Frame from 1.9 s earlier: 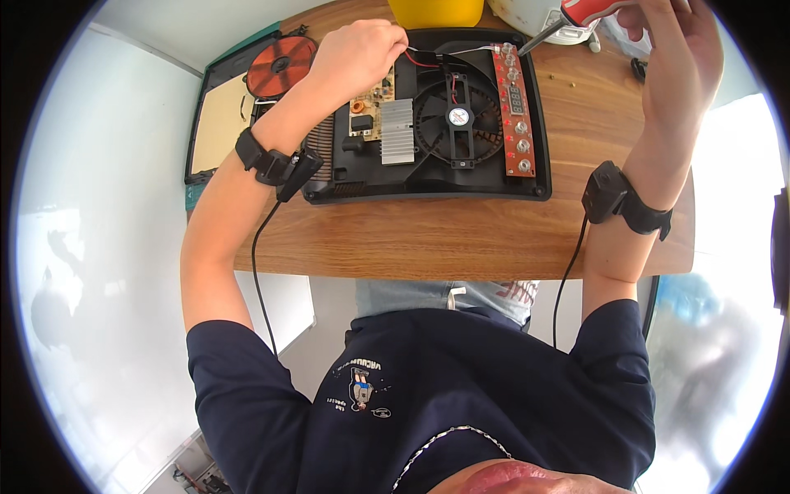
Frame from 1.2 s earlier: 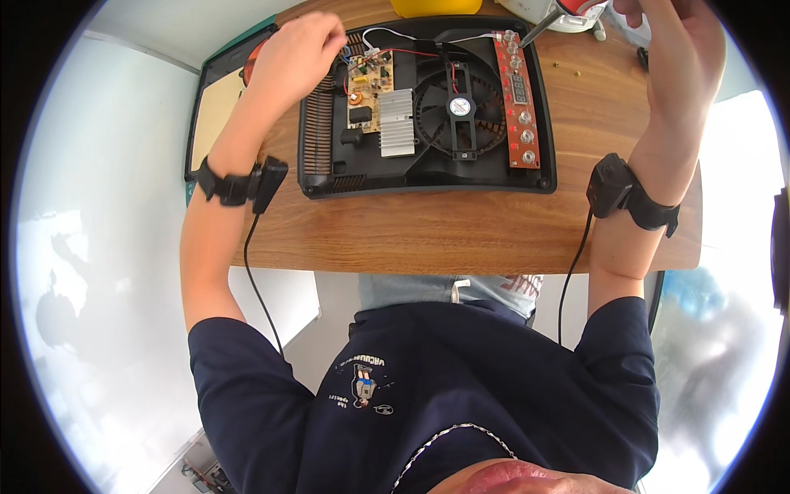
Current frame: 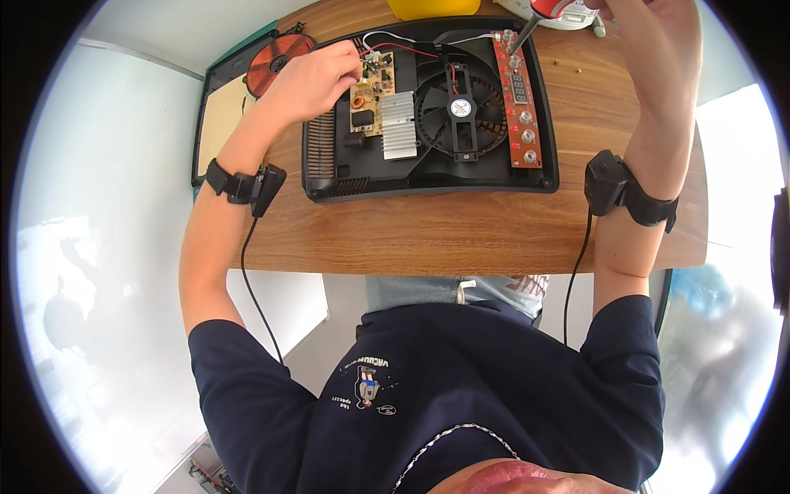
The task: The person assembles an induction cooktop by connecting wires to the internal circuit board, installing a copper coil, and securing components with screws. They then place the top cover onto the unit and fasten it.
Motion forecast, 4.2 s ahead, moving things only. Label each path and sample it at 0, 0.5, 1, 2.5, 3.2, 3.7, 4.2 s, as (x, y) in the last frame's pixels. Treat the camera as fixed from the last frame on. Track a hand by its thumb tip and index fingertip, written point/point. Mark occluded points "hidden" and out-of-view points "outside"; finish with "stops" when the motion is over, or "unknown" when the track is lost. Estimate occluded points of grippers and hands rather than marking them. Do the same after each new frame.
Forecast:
red and white flag-pattern screwdriver: (543, 9) (535, 10) (532, 12) (514, 41) (510, 50) (503, 56) (503, 52)
left hand: (351, 80)/(351, 75) (366, 38)/(364, 36) (357, 40)/(357, 38) (355, 45)/(346, 42) (354, 47)/(345, 47) (353, 51)/(346, 53) (357, 54)/(344, 54)

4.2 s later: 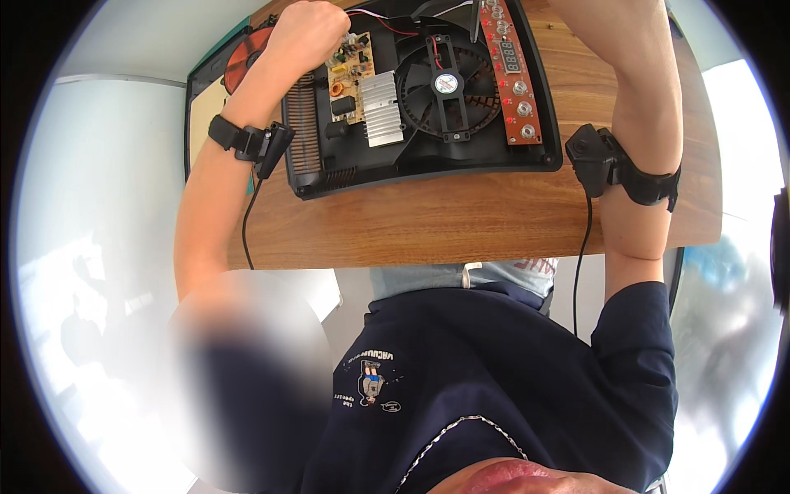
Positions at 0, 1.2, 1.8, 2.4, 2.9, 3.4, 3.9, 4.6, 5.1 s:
red and white flag-pattern screwdriver: (476, 16) outside outside outside (356, 1) outside outside outside outside
round copper induction coil: (251, 57) (251, 57) (256, 62) (142, 90) (117, 110) outside outside (278, 4) outside
left hand: (332, 38)/(319, 40) (247, 73)/(225, 65) (257, 57)/(242, 64) (144, 76)/(147, 61) (116, 80)/(121, 57) (189, 15)/outside (222, 7)/outside (218, 12)/outside (230, 8)/(268, 9)

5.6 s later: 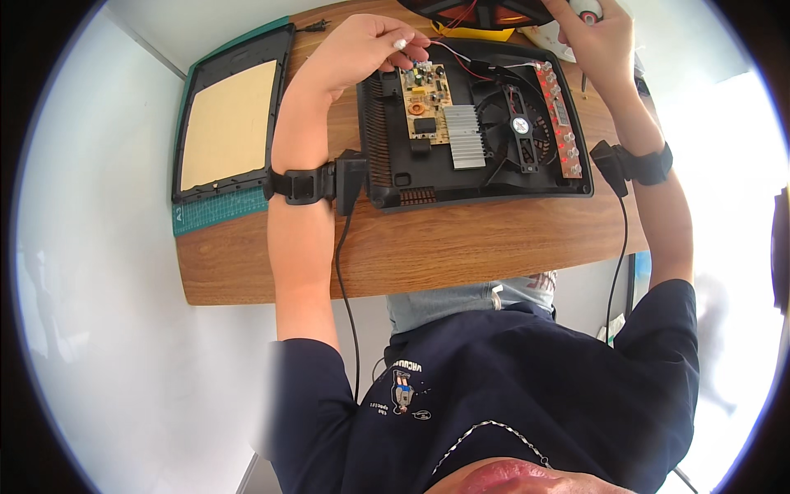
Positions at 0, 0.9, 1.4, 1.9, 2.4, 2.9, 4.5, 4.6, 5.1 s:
red and white flag-pattern screwdriver: (588, 27) hidden hidden (536, 24) (523, 25) (521, 22) (509, 27) hidden hidden
round copper induction coil: (481, 10) hidden hidden (470, 8) (472, 13) (471, 9) (462, 18) (460, 22) hidden
left hand: (410, 32)/(423, 40) (428, 73)/(419, 69) (434, 81)/(422, 80) (423, 49)/(415, 42) (422, 53)/(418, 48) (421, 50)/(420, 43) (412, 56)/(408, 51) (415, 58)/(408, 53) (422, 63)/(408, 56)
right hand: outside (520, 7)/(534, 3) (527, 12)/(541, 9) (519, 3)/(536, 7) (510, 8)/(526, 11) (508, 7)/(523, 10) (500, 11)/(515, 10) (497, 13)/(514, 13) (496, 16)/(510, 15)

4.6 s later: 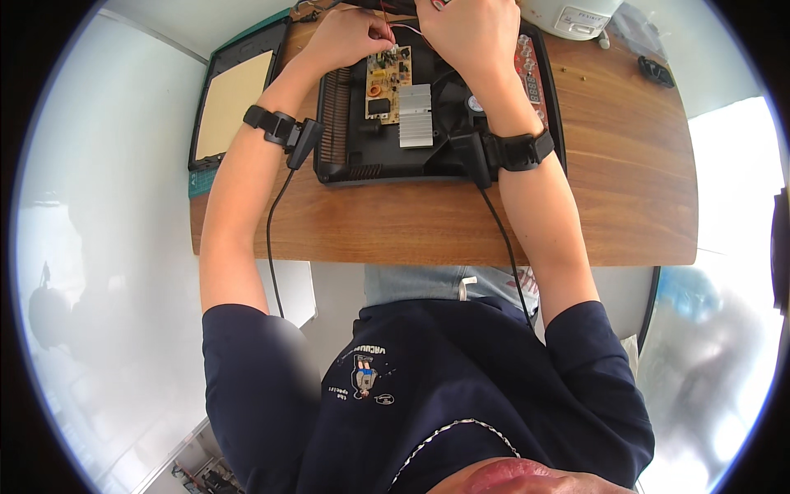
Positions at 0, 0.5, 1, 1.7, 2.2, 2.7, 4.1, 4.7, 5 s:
red and white flag-pattern screwdriver: hidden hidden hidden hidden (432, 5) (448, 11) (489, 74) (449, 120) (434, 116)
round copper induction coil: (385, 5) hidden hidden hidden (375, 10) (386, 19) (408, 55) stops
left hand: (388, 43)/(385, 39) (395, 48)/(384, 42) (394, 48)/(382, 42) (397, 45)/(381, 42) (316, 24)/(329, 22) (324, 41)/(336, 34) (365, 89)/(353, 55) (366, 84)/(349, 57) (365, 84)/(344, 58)
right hand: outside outside outside outside (420, 0)/outside (432, 19)/(426, 5) (467, 75)/(446, 63) (432, 127)/(432, 110) (422, 124)/(419, 109)

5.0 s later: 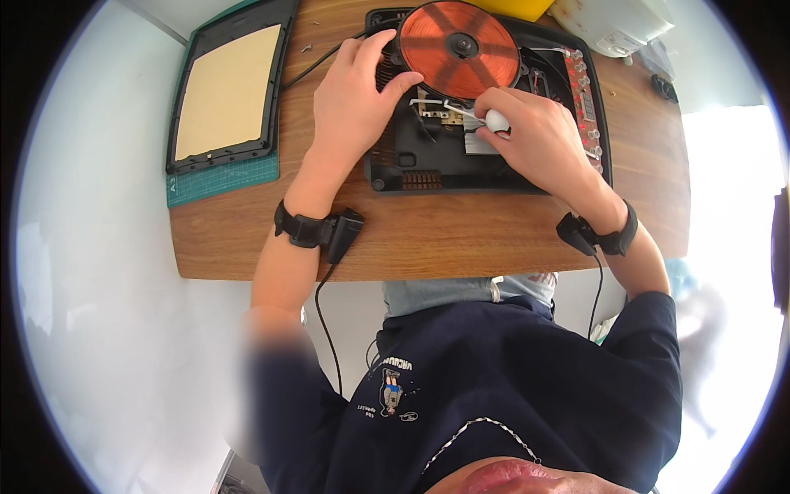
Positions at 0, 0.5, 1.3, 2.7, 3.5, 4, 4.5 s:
red and white flag-pattern screwdriver: (502, 123) (508, 118) (512, 118) (676, 148) (653, 94) stops
round copper induction coil: (460, 47) (465, 49) (459, 50) (502, 51) stops
left hand: (422, 75)/(395, 40) (414, 117)/(417, 107) (403, 104)/(402, 100) (398, 106)/(396, 102) (392, 108)/(392, 100) unknown
right hand: (486, 129)/(488, 114) (493, 118)/(493, 106) (481, 113)/(478, 95) (714, 133)/(708, 129) (691, 80)/(678, 81) (675, 67)/(661, 71) (684, 67)/(669, 71)

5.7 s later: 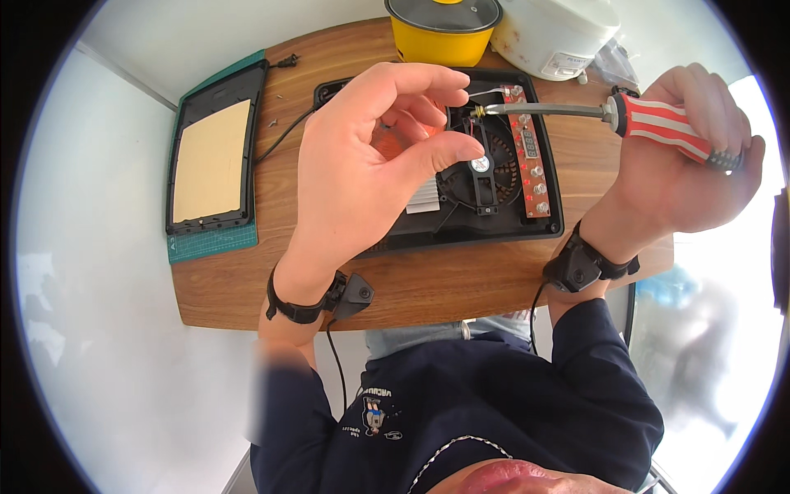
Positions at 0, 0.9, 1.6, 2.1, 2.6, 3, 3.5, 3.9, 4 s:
red and white flag-pattern screwdriver: (630, 117) (613, 123) (529, 40) (523, 33) (523, 23) (518, 25) (516, 24) (456, 87) (437, 102)
small brass screw: (478, 111) (461, 127) (354, 87) (368, 74) (368, 57) (364, 61) (369, 57) (359, 140) (353, 155)
left hand: (463, 149)/(458, 84) (463, 135)/(455, 112) (362, 107)/(345, 61) (386, 92)/(371, 48) (356, 95)/(342, 35) (360, 89)/(350, 42) (391, 105)/(382, 44) (351, 137)/(346, 111) (355, 140)/(348, 115)
right hand: (754, 136)/(738, 167) (750, 138)/(738, 155) (643, 14)/(580, 6) (622, 3)/(568, 4) (624, 3)/outside (622, 3)/outside (633, 6)/outside (567, 5)/(527, 16) (537, 3)/(512, 32)

